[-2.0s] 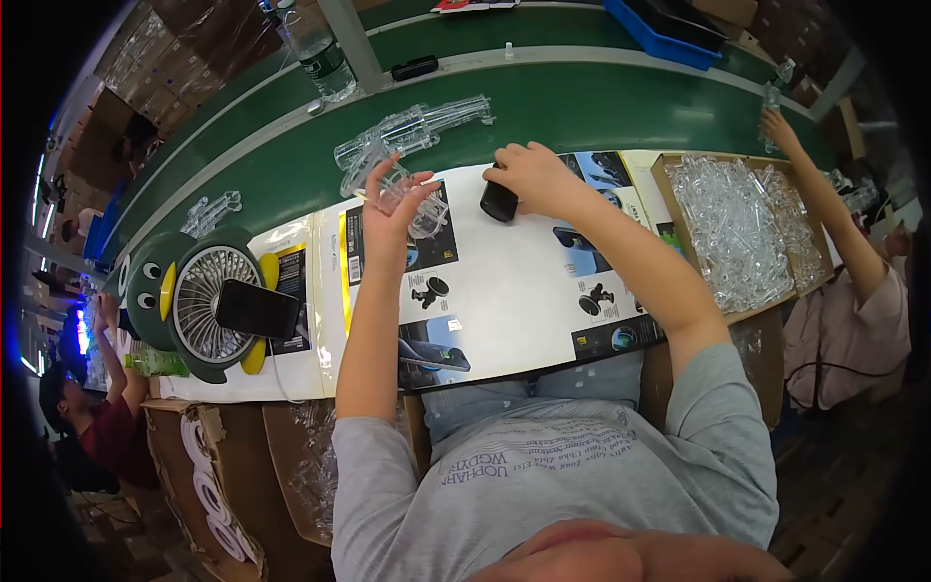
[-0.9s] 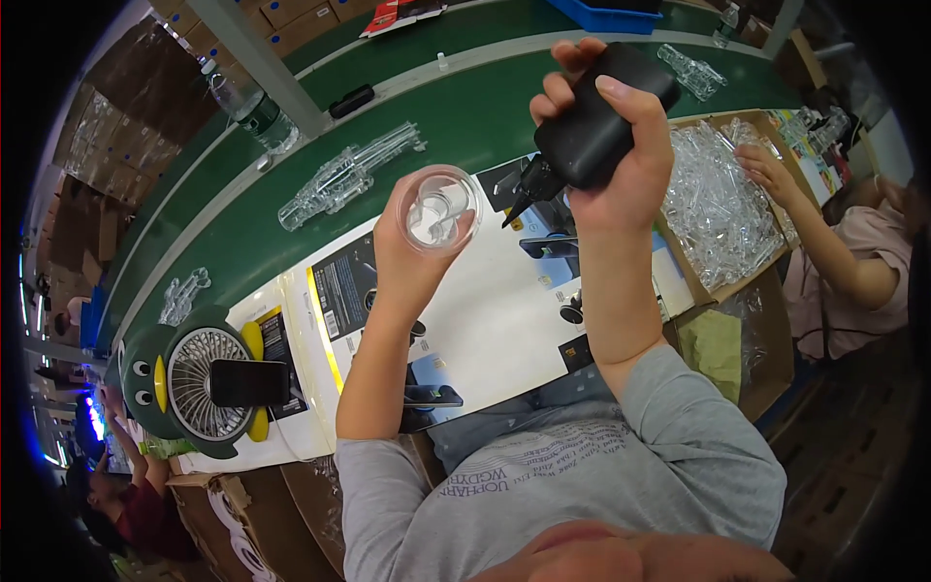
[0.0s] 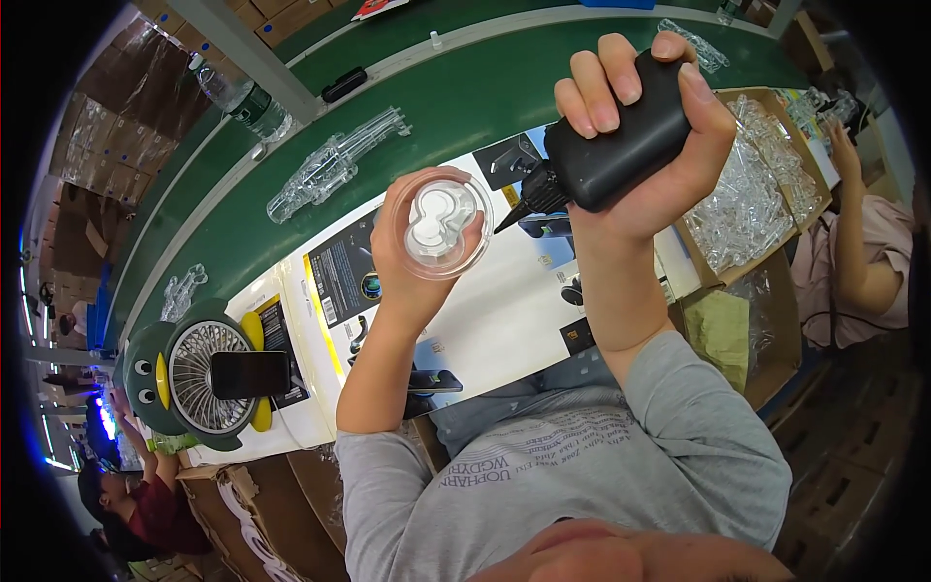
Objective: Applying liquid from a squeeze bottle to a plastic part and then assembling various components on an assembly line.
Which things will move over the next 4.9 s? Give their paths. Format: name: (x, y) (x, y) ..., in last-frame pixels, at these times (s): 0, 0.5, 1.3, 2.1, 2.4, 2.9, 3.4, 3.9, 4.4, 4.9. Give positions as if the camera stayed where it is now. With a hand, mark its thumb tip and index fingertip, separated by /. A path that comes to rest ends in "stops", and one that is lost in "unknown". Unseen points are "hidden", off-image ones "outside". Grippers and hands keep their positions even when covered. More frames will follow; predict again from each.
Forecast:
black squeeze bottle: (614, 141) (620, 139) (629, 135) (637, 126) (633, 127) (628, 127) (640, 130) (625, 128) (627, 133) (623, 137)
clear plastic two-legged part with round rim: (441, 224) (442, 226) (449, 231) (455, 235) (455, 230) (452, 234) (461, 239) (464, 253) (465, 275) (468, 298)
left hand: (479, 216)/(451, 177) (478, 218)/(451, 179) (484, 236)/(445, 186) (481, 256)/(436, 198) (473, 261)/(441, 190) (455, 264)/(427, 190) (447, 259)/(448, 191) (440, 254)/(447, 196) (441, 271)/(469, 224) (448, 282)/(480, 249)

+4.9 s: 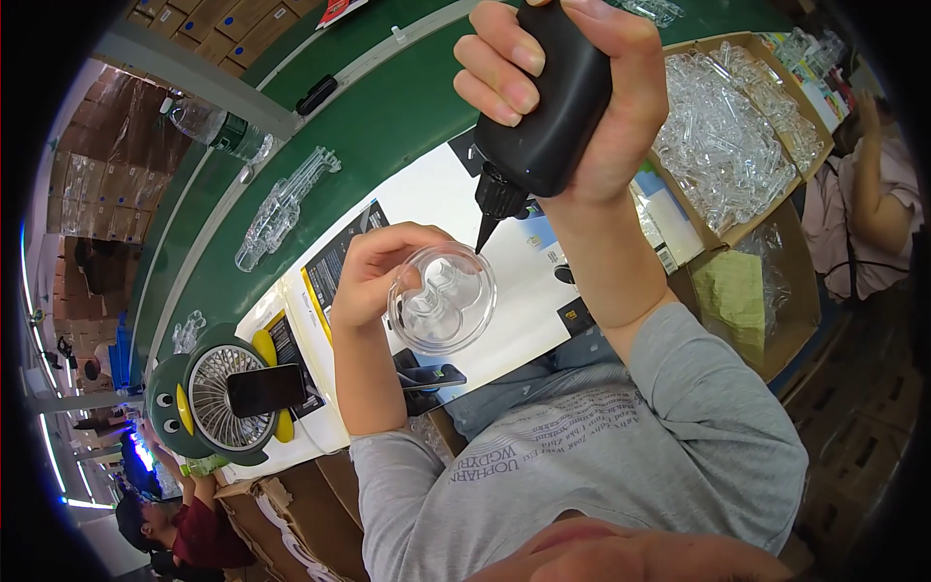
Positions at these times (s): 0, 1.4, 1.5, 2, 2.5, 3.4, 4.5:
black squeeze bottle: (544, 111) (517, 137) (513, 141) (509, 123) (506, 110) (407, 88) (453, 179)
clear plastic two-legged part with round rim: (441, 298) (469, 319) (471, 320) (476, 320) (467, 307) (363, 281) (381, 249)
left hand: (415, 287)/(450, 246) (459, 293)/(479, 278) (459, 295)/(479, 279) (465, 296)/(481, 283) (448, 290)/(471, 261) (316, 260)/(351, 245) (346, 259)/(355, 217)
right hand: (610, 21)/outside (504, 72)/(478, 48) (504, 16)/(478, 25) unknown

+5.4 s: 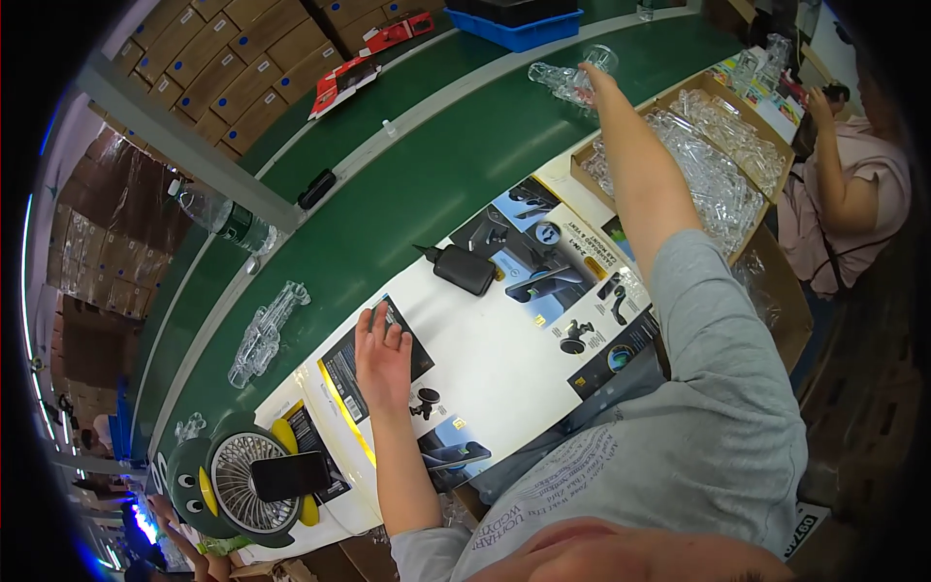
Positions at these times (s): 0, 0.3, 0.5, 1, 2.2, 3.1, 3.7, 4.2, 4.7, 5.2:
clear plastic two-legged part with round rim: (595, 68) (572, 71) (500, 69) (422, 306) (440, 365) (442, 356) (443, 353) (440, 356) (416, 271) (466, 151)
clear plastic figure torso with arms: (560, 81) (544, 87) (468, 90) (354, 333) (332, 379) (341, 370) (344, 382) (340, 377) (316, 238) (413, 170)
left hand: (368, 337)/(366, 308) (371, 333)/(371, 306) (374, 331)/(378, 305) (340, 326)/(368, 301) (279, 380)/(293, 343) (279, 371)/(295, 339) (307, 401)/(287, 344) (294, 401)/(284, 344) (308, 355)/(316, 330) (381, 311)/(377, 305)
right hand: (580, 61)/(584, 72) (548, 69)/(555, 75) (492, 79)/(499, 87) (452, 338)/(427, 312) (443, 372)/(446, 375) (449, 380)/(439, 364) (454, 381)/(427, 335) (457, 386)/(431, 347) (435, 317)/(424, 266) (475, 173)/(479, 143)

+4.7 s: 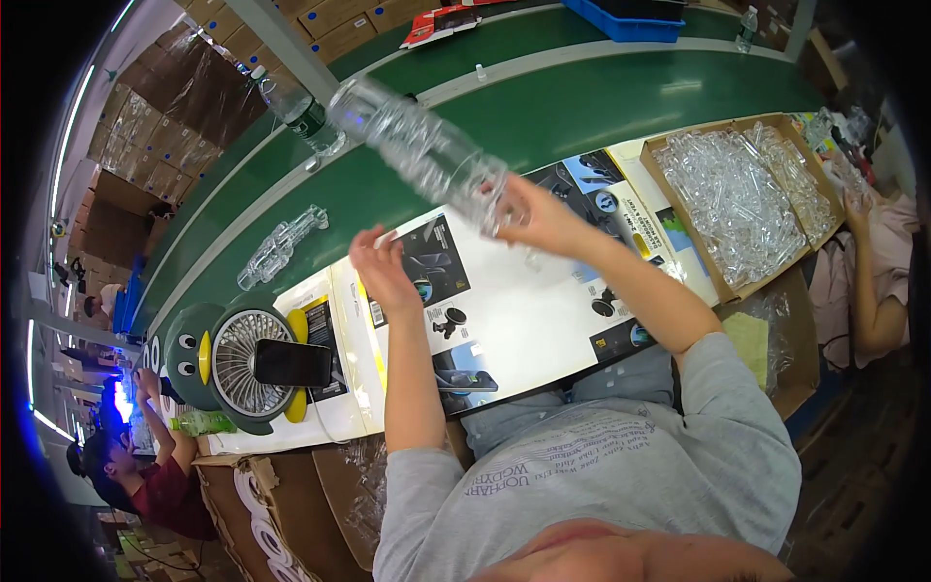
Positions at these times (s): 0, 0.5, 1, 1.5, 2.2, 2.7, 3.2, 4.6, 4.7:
black squeeze bottle: (527, 207) (527, 207) (527, 207) (527, 207) (526, 206) (524, 206) (533, 179) (553, 68) (558, 63)
clear plastic two-legged part with round rim: (483, 196) (546, 112) (555, 99) (543, 108) stops
clear plastic figure torso with arms: (403, 137) (495, 113) (507, 116) (477, 127) stops
left hand: (358, 243)/(371, 224) (438, 225)/(434, 220) (441, 226)/(437, 221) (438, 225)/(437, 222) (434, 230)/(435, 225) (387, 420)/(366, 422) (382, 430)/(372, 430) (366, 259)/(367, 219) (383, 235)/(387, 199)
right hand: (493, 236)/(494, 192) (557, 132)/(565, 108) (574, 120)/(559, 91) (561, 129)/(549, 105) (527, 205)/(529, 192) (528, 220)/(521, 191) (533, 187)/(537, 165) (585, 69)/(575, 66) (589, 61)/(576, 60)

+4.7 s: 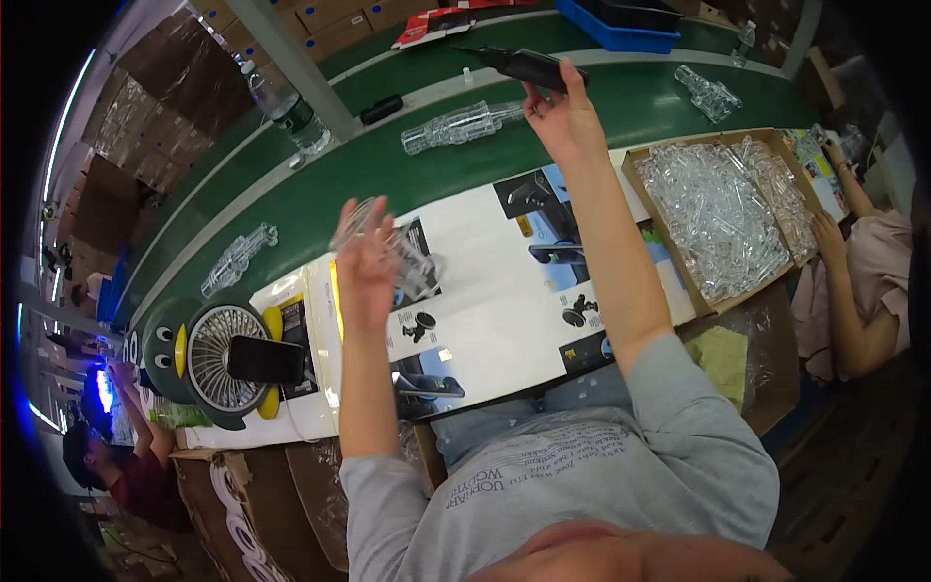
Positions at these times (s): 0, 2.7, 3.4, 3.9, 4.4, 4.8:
black squeeze bottle: (532, 68) hidden (534, 163) (544, 167) stops
clear plastic two-legged part with round rim: (388, 252) (454, 264) (452, 274) (452, 266) (452, 259) (455, 259)
left hand: (349, 239)/(357, 203) (480, 284)/(446, 232) (482, 289)/(451, 240) (483, 282)/(449, 242) (471, 282)/(434, 234) (457, 280)/(432, 231)

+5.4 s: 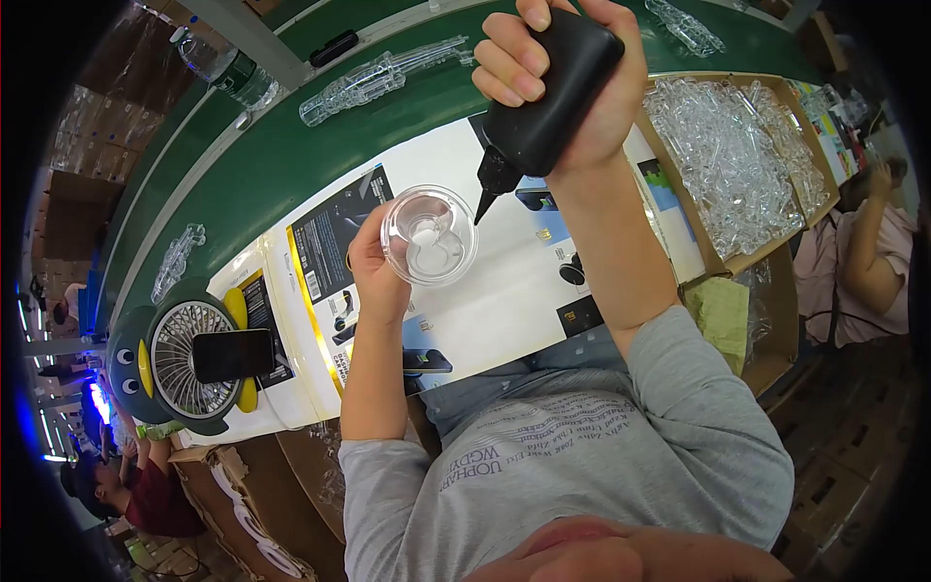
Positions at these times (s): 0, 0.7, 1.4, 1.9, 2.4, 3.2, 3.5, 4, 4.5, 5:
black squeeze bottle: (553, 99) (541, 100) (528, 102) (526, 105) (521, 111) (492, 138) (492, 132) (502, 74) (505, 49) (524, 93)
clear plastic two-legged part with round rim: (429, 236) (433, 266) (449, 293) (457, 302) (467, 310) (483, 318) (481, 316) (447, 269) (384, 228) (405, 225)
left hand: (418, 235)/(408, 198) (429, 254)/(425, 230) (426, 284)/(455, 247) (433, 292)/(466, 255) (443, 295)/(474, 262) (470, 297)/(499, 287) (464, 302)/(499, 279) (434, 272)/(442, 226) (350, 224)/(366, 188) (371, 218)/(388, 190)

